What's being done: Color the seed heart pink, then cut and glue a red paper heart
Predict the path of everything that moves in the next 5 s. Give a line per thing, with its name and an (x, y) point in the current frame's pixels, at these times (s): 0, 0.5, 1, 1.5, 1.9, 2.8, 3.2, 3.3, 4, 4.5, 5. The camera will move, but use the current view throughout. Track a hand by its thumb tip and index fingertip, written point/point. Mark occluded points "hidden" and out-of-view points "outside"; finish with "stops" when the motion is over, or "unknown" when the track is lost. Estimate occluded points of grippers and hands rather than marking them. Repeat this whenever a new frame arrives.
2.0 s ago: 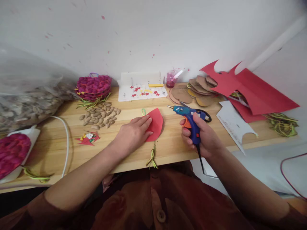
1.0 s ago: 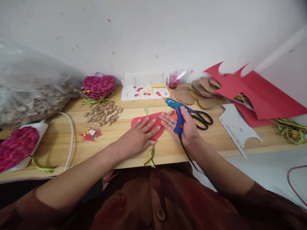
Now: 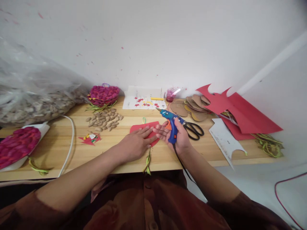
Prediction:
blue hot glue gun: (172, 121) (171, 122) (173, 121) (173, 121) (175, 120) (178, 125) (174, 127) (173, 130) (167, 130) stops
left hand: (150, 145)/(157, 136) (151, 146)/(157, 129) (151, 151)/(155, 144) (149, 144)/(153, 136) (151, 147)/(152, 129) (150, 138)/(156, 130) (146, 133)/(151, 134) (145, 133)/(148, 135) stops
right hand: (174, 116)/(165, 125) (175, 119)/(164, 128) (176, 117)/(167, 124) (176, 116)/(167, 125) (178, 116)/(169, 123) (183, 120)/(171, 127) (172, 124)/(165, 133) (168, 127)/(166, 137) (161, 132)/(164, 139) (161, 132)/(163, 140) (162, 134)/(165, 142)

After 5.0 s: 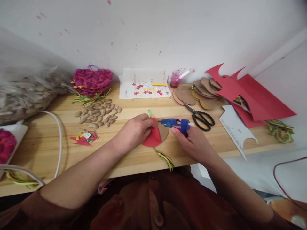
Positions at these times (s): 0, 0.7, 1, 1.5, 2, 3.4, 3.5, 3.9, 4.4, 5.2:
blue hot glue gun: (177, 125) (178, 130) (178, 134) (181, 141) (185, 146) (198, 134) (200, 129) (199, 122) (186, 119) (186, 119)
left hand: (148, 127)/(155, 128) (148, 127)/(154, 128) (148, 127)/(154, 128) (148, 129)/(153, 128) (149, 129)/(154, 128) (153, 132)/(160, 114) (153, 132)/(159, 112) (157, 134)/(158, 122) (158, 137)/(160, 124) (166, 145)/(160, 122)
right hand: (172, 128)/(175, 136) (173, 133)/(179, 141) (173, 138)/(177, 144) (176, 145)/(179, 150) (180, 150)/(180, 155) (193, 135)/(190, 145) (200, 127)/(191, 138) (204, 115)/(191, 127) (189, 111)/(178, 122) (189, 111)/(179, 122)

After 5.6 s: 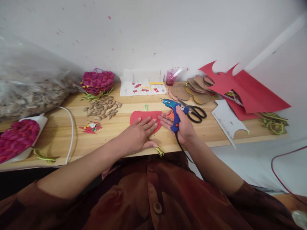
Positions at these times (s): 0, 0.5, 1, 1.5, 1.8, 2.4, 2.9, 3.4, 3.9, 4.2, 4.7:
blue hot glue gun: (175, 111) (175, 111) (175, 110) (175, 110) (175, 111) (175, 110) (177, 110) (178, 107) (181, 109) (181, 111) (178, 114)
left hand: (158, 146)/(159, 125) (155, 150)/(158, 133) (147, 132)/(158, 122) (157, 129)/(157, 116) (154, 143)/(159, 132) (152, 134)/(158, 124) (150, 111)/(152, 108) (151, 119)/(158, 114) (151, 118)/(162, 112) (155, 120)/(161, 117) (153, 119)/(153, 124)
right hand: (177, 104)/(169, 113) (179, 103)/(169, 114) (178, 103)/(169, 114) (178, 103)/(170, 113) (178, 103)/(170, 114) (177, 104)/(169, 113) (182, 104)/(172, 114) (183, 101)/(172, 110) (186, 102)/(173, 112) (185, 106)/(172, 116) (175, 112)/(174, 123)

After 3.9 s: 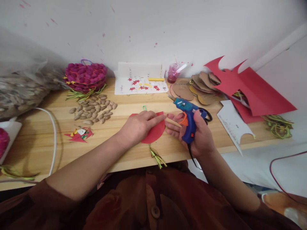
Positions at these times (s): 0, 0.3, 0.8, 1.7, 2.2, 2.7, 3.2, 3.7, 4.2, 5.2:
blue hot glue gun: (189, 114) (190, 117) (184, 119) (177, 117) (177, 117) (179, 123) (182, 126) (186, 133) (186, 135) (178, 115)
left hand: (153, 123)/(165, 116) (157, 125)/(164, 121) (155, 125)/(155, 129) (155, 124)/(154, 128) (156, 124)/(154, 128) (157, 123)/(156, 128) (156, 124)/(155, 128) (154, 124)/(154, 127) (155, 123)/(155, 127) (154, 124)/(154, 129)
right hand: (196, 107)/(179, 118) (195, 112)/(178, 122) (181, 118)/(178, 128) (172, 118)/(176, 129) (173, 120)/(177, 130) (176, 125)/(182, 137) (178, 129)/(186, 142) (181, 137)/(186, 147) (183, 138)/(190, 151) (173, 112)/(175, 126)

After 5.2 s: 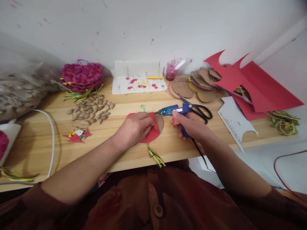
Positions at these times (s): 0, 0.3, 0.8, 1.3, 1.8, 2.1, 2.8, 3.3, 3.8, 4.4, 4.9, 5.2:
blue hot glue gun: (177, 113) (179, 117) (201, 125) (201, 125) (201, 124) (201, 123) (199, 123) (200, 122) (203, 120) (204, 119) (195, 121) (186, 119)
left hand: (152, 123)/(152, 128) (152, 123)/(156, 120) (151, 126)/(159, 120) (149, 127)/(159, 118) (158, 139)/(161, 122) (157, 145)/(161, 125) (154, 149)/(159, 133) (156, 133)/(159, 123) (155, 122)/(150, 128) (154, 112)/(162, 114) (155, 114)/(158, 116) (151, 115)/(155, 117)
right hand: (171, 111)/(174, 124) (173, 116)/(176, 129) (201, 121)/(194, 133) (202, 118)/(194, 129) (203, 118)/(194, 130) (204, 119)/(193, 129) (201, 119)/(192, 129) (202, 119)/(193, 129) (208, 115)/(199, 125) (209, 114)/(199, 123) (194, 117)/(187, 127) (181, 119)/(181, 130)

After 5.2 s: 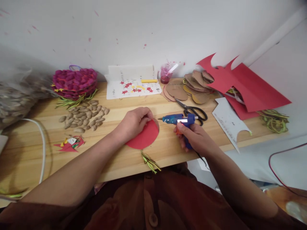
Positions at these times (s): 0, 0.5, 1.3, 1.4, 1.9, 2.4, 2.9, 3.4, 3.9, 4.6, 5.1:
blue hot glue gun: (181, 122) (175, 120) (175, 119) (175, 119) (177, 122) (178, 124) (180, 126) (181, 129) (181, 132) (181, 136) (183, 132)
right hand: (176, 122)/(176, 133) (169, 122)/(173, 133) (169, 123)/(176, 133) (170, 123)/(176, 133) (173, 125)/(179, 136) (173, 128)/(180, 140) (175, 130)/(183, 144) (176, 133)/(184, 147) (177, 136)/(186, 150) (177, 140)/(189, 157) (179, 137)/(188, 149)

